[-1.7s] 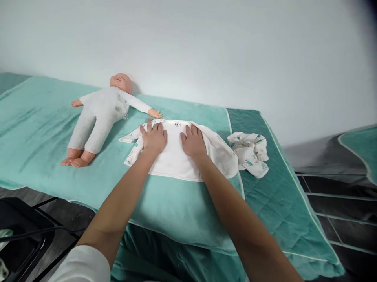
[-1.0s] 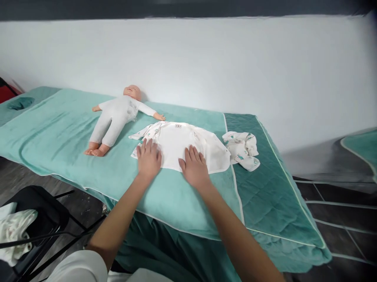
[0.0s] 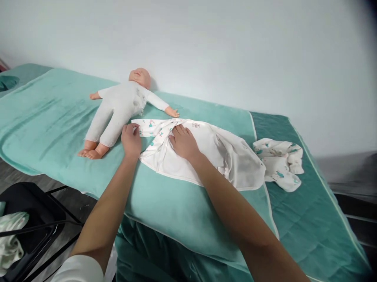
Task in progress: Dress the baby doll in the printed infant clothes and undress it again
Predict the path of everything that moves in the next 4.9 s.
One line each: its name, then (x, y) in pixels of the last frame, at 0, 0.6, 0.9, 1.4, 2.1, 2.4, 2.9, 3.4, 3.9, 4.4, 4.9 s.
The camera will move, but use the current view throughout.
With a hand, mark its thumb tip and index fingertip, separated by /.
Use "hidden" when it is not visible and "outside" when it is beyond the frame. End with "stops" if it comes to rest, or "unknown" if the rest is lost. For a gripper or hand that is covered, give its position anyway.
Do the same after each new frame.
left hand: (137, 130)/(140, 127) (133, 131)/(137, 126) (134, 131)/(138, 127) (135, 131)/(138, 128) (134, 131)/(138, 128) (135, 131)/(139, 128) (134, 131)/(138, 128) (149, 138)/(152, 135) (155, 145)/(158, 143) (149, 139)/(149, 136) (154, 142)/(152, 137)
right hand: (170, 135)/(172, 127) (165, 162)/(165, 147) (249, 142)/(249, 132) (250, 152)/(244, 149) (256, 156)/(245, 151) (286, 152)/(274, 141) (242, 151)/(233, 145) (223, 141)/(224, 143) (222, 146)/(221, 134) (211, 147)/(215, 134) (173, 123)/(176, 119)

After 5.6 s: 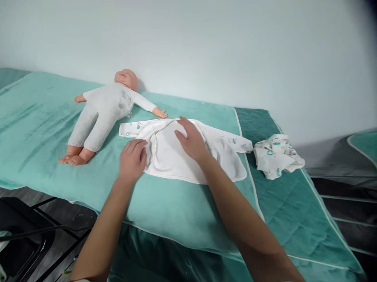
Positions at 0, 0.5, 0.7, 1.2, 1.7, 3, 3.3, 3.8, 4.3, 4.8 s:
baby doll with white cloth body: (108, 105) (108, 105) (108, 105) (108, 105) (108, 105) (136, 114) (185, 139) (189, 146) (191, 148) (195, 149)
left hand: (143, 150)/(148, 144) (156, 139)/(156, 130) (157, 132)/(157, 124) (157, 149)/(160, 135) (153, 180)/(156, 166) (120, 117)/(132, 124) (174, 148)/(174, 140) (166, 138)/(169, 147) (153, 129)/(152, 129) (143, 124)/(140, 126)
right hand: (176, 131)/(175, 122) (209, 135)/(208, 130) (216, 137)/(213, 131) (208, 141)/(214, 132) (212, 193)/(216, 176) unknown

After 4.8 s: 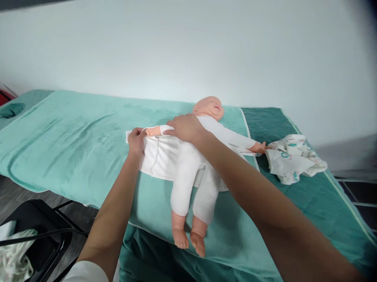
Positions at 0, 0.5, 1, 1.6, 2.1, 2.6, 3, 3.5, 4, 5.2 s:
baby doll with white cloth body: (198, 154) (197, 152) (200, 154) (202, 147) (189, 145) (190, 147) (191, 145) (191, 145) (181, 144) (178, 141)
printed long-sleeved baby shirt: (191, 157) (191, 156) (192, 155) (199, 154) (199, 156) (199, 155) (197, 151) (198, 152) (186, 150) (193, 144)
left hand: (147, 130)/(145, 133) (162, 136)/(162, 139) (155, 133)/(153, 138) (169, 120)/(168, 125) (173, 109)/(171, 114) (186, 116)/(186, 119) (169, 162)/(169, 155) (184, 141)/(189, 138) (229, 137)/(232, 137) (212, 128)/(212, 127)
right hand: (164, 132)/(171, 130) (166, 131)/(168, 129) (182, 120)/(181, 113) (219, 129)/(221, 125) (206, 138)/(205, 125) (205, 138)/(203, 127) (205, 138)/(205, 127) (215, 135)/(213, 131) (249, 139)/(247, 132) (273, 126)/(272, 134)

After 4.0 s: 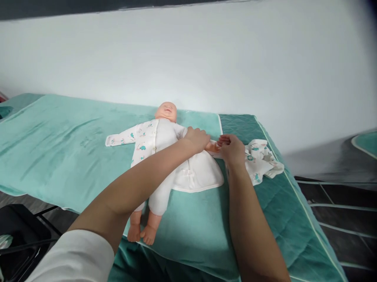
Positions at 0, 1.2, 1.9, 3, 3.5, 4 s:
printed long-sleeved baby shirt: (168, 154) (169, 149) (161, 145) (156, 145) (157, 145) (159, 147)
left hand: (200, 142)/(204, 142) (185, 133)/(187, 132) unknown
right hand: (220, 143)/(219, 137) (229, 132)/(231, 139) (186, 162)/(177, 145) (167, 168)/(162, 160) (168, 167)/(162, 164) (175, 172)/(174, 175)

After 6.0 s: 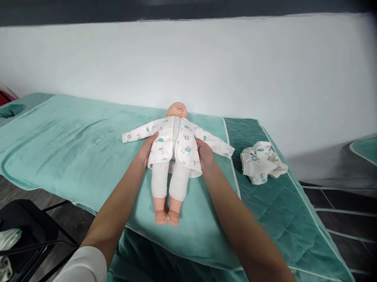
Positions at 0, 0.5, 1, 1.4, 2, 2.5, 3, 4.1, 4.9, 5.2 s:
printed long-sleeved baby shirt: (176, 143) (178, 140) (177, 140) (178, 132) stops
printed baby pants: (262, 162) (262, 162) (262, 162) (262, 162) (265, 171) (193, 218) (118, 212) (115, 249) (129, 234) (150, 226)
left hand: (159, 133)/(166, 134) (142, 123)/(150, 123) (128, 127)/(127, 124) (144, 136)/(144, 132) (151, 178)/(156, 172) (159, 241)/(162, 192) (73, 177)/(91, 154) (103, 214)/(116, 190) (117, 189)/(135, 157) (132, 249)/(155, 197)

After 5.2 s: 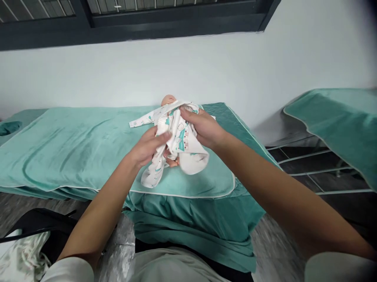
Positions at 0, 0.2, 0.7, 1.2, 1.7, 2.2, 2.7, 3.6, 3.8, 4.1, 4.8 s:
printed baby pants: (176, 141) (174, 143) (176, 146) (173, 160) (175, 169) (176, 158) (175, 147) (174, 140) stops
left hand: (175, 132)/(175, 131) (173, 131)/(173, 126) (170, 127)/(176, 129) (179, 135)/(177, 135) (182, 154)/(181, 153) (184, 145)/(183, 139) (179, 131)/(180, 126) (173, 130)/(173, 126) (174, 132)/(173, 130) (170, 127)/(168, 130) (172, 130)/(172, 132)
right hand: (177, 110)/(174, 117) (188, 109)/(177, 114) (186, 118)/(178, 120) (182, 149)/(175, 145) unknown

